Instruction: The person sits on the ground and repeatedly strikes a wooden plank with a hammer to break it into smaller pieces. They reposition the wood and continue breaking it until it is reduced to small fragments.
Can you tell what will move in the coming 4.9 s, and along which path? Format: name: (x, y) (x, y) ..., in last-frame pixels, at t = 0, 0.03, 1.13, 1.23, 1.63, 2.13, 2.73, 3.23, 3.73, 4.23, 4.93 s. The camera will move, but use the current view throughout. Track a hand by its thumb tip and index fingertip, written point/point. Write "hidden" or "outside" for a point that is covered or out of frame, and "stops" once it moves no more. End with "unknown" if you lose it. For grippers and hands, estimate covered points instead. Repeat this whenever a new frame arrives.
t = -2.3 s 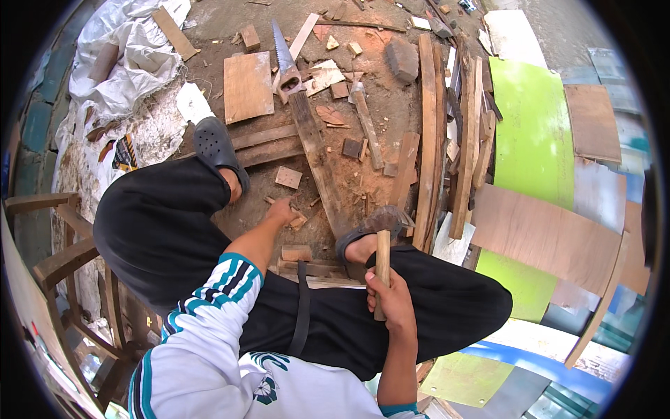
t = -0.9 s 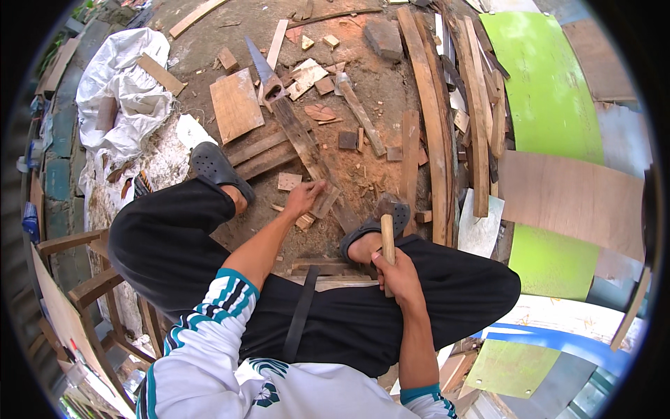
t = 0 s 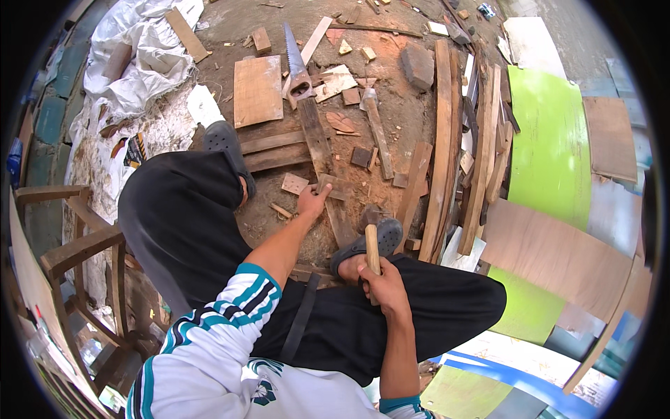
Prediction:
claw hammer with wooden handle: (373, 249) (369, 245) (358, 176) (354, 170) (339, 151) (349, 154) (342, 151) (341, 146) (334, 154) (361, 190) (443, 256)
small brown wood block: (334, 188) (330, 186) (323, 177) (324, 177) (326, 175) (321, 177) (324, 178) stops
left hand: (333, 184)/(318, 188) (329, 184)/(315, 189) (326, 176)/(313, 177) (326, 175)/(313, 177) (328, 173)/(316, 177) (325, 178)/(314, 180) (327, 179)/(314, 181) (329, 179)/(316, 183) (326, 178)/(314, 179) (317, 171)/(298, 169) (391, 206)/(386, 213)
right hand: (360, 267)/(361, 265) (358, 265)/(359, 263) (367, 180)/(369, 172) (359, 171)/(363, 165) (340, 128)/(342, 137) (330, 115)/(338, 125) (315, 114)/(327, 118) (313, 108)/(324, 118) (320, 114)/(325, 128) (381, 173)/(383, 187) (497, 259)/(483, 273)

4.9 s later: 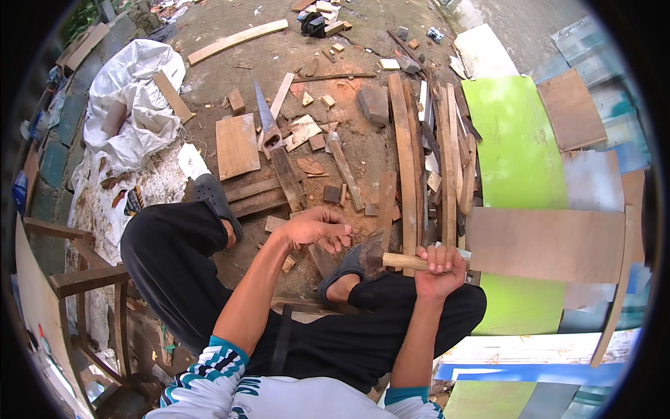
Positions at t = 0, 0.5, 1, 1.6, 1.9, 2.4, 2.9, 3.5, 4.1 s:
claw hammer with wooden handle: (406, 261) (384, 262) (392, 262) (379, 267) (376, 265) (377, 268) (356, 262) (336, 280) (330, 232)
weathered grey-brown plank: (297, 205) (297, 205) (297, 205) (297, 205) (297, 205) (297, 205) (303, 222) (302, 218) (300, 211)
small brown wood block: (307, 219) (304, 218) (304, 218) (298, 225) (299, 240) (271, 255) hidden hidden (273, 249)
left hand: (351, 225)/(350, 234) (309, 231)/(307, 239) (309, 198)/(300, 183) (304, 234)/(310, 205) (290, 248)/(296, 224) (293, 233)/(276, 225) (294, 207)/(282, 217) (289, 211)/(289, 222) (274, 217)/(273, 221)
right hand: (459, 252)/(449, 268) (404, 238)/(403, 254) (408, 240)/(408, 256) (398, 246)/(399, 262) (392, 243)/(393, 260) (390, 245)/(391, 262) (361, 249)/(354, 255) (333, 270)/(331, 273) (309, 236)/(314, 250)

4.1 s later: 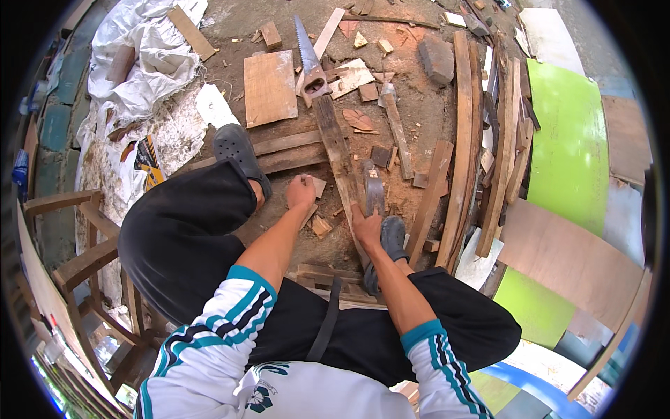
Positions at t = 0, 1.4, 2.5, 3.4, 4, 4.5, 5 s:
claw hammer with wooden handle: (374, 204) (357, 195) (487, 281) (451, 233) (490, 230) (500, 235) (452, 222)
weathered grey-brown plank: (341, 173) (341, 173) (342, 193) (265, 148) (390, 111) (439, 107) (375, 71)
left hand: (309, 175)/(307, 178) (313, 182)/(310, 184) (314, 155)/(316, 170) (137, 57)/(206, 26) outside (443, 21)/(413, 44) (384, 35)/(369, 35)
right hand: (349, 206)/(353, 221) (349, 201)/(355, 207) (475, 294)/(476, 299) (444, 253)/(451, 257) (482, 246)/(484, 251) (491, 246)/(490, 251) (436, 225)/(445, 232)

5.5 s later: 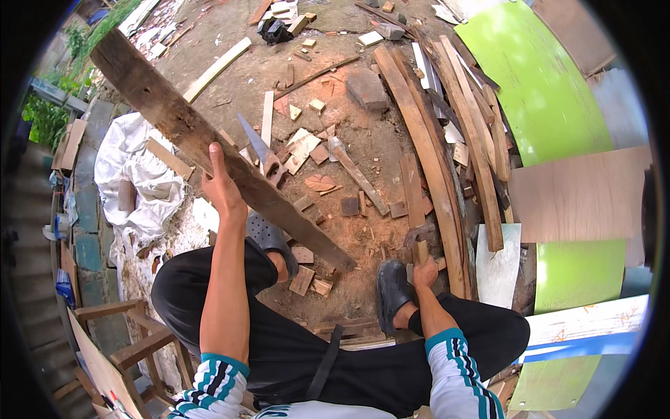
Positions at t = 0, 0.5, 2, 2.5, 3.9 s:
claw hammer with wooden handle: (422, 251) (397, 156) (534, 245) (538, 252) (430, 275)
weathered grey-brown plank: (232, 170) (236, 157) (345, 172) (365, 144) (365, 144)
short orange-brown plank: (414, 204) (371, 122) (378, 132) stops
left hand: (213, 145)/(220, 146) (217, 140)/(228, 144) (327, 138)/(333, 156) (352, 155)/(346, 164) (399, 274)/(396, 250)
right hand: (417, 261)/(427, 256) (394, 168)/(405, 165) (504, 261)/(500, 269) (504, 264)/(502, 269) (429, 284)/(427, 278)

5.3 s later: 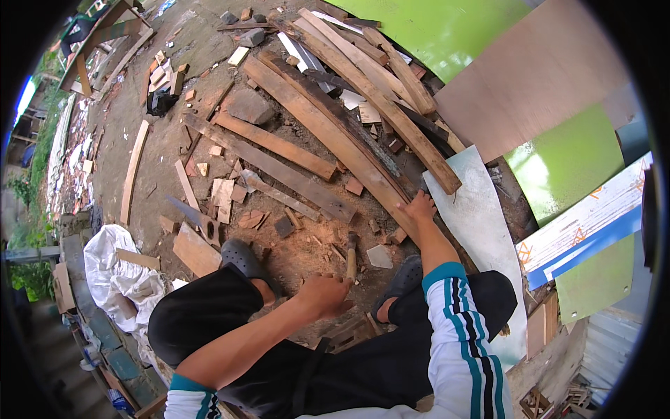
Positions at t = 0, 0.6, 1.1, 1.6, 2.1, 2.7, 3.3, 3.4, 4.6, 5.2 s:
long dark beam with peeling paint: (403, 189) (403, 189) (471, 166) (509, 236) (521, 226) (458, 198) (375, 179) stops
long board, tan on one face and varnished red on the other: (335, 139) (335, 139) (335, 139) (335, 139) (335, 139) (335, 139) (335, 139) (335, 139) (350, 141) (360, 129)
left hand: (351, 304)/(346, 283) (366, 297)/(360, 274) (362, 305)/(361, 278) (372, 309)/(377, 274) (371, 311)/(376, 282) (348, 311)/(351, 285) (342, 313)/(346, 286) (343, 312)/(347, 285) (338, 302)/(340, 282) (334, 291)/(331, 275)
right hand: (401, 206)/(422, 193) (406, 207)/(426, 193) (461, 161)/(475, 140) (459, 186)/(472, 168) (463, 170)/(471, 160) (450, 212)/(465, 192) (465, 200)/(469, 193) (463, 202)/(467, 196) (423, 222)/(428, 214) (441, 182)/(460, 194)

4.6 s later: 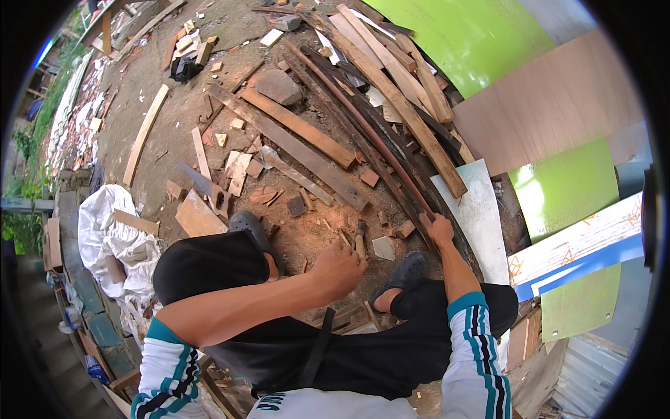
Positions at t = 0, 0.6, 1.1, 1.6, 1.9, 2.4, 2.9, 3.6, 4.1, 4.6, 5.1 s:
long board, tan on one face and varnished red on the other: (372, 136) (389, 125) (387, 111) (299, 153) (298, 168) (262, 172) (286, 211) (279, 200) (289, 191) (306, 172) (301, 189)
left hand: (350, 281)/(355, 262) (351, 268)/(350, 252) (320, 165)/(304, 137) (200, 146)/(231, 151) (217, 179)/(243, 196) (205, 190)/(236, 191) (190, 226)/(227, 185) (205, 207)/(231, 205) (198, 197)/(221, 171) (199, 194)/(228, 166) (226, 208)/(252, 186)
right hand: (429, 222)/(434, 216) (455, 185)/(469, 199) (492, 201)/(506, 216) (474, 204)/(489, 214) (471, 198)/(489, 203) (407, 194)/(415, 172) (336, 247)/(339, 226) (338, 247)/(341, 226) (353, 248)/(347, 196) (388, 221)/(388, 181) (341, 255)/(338, 211)

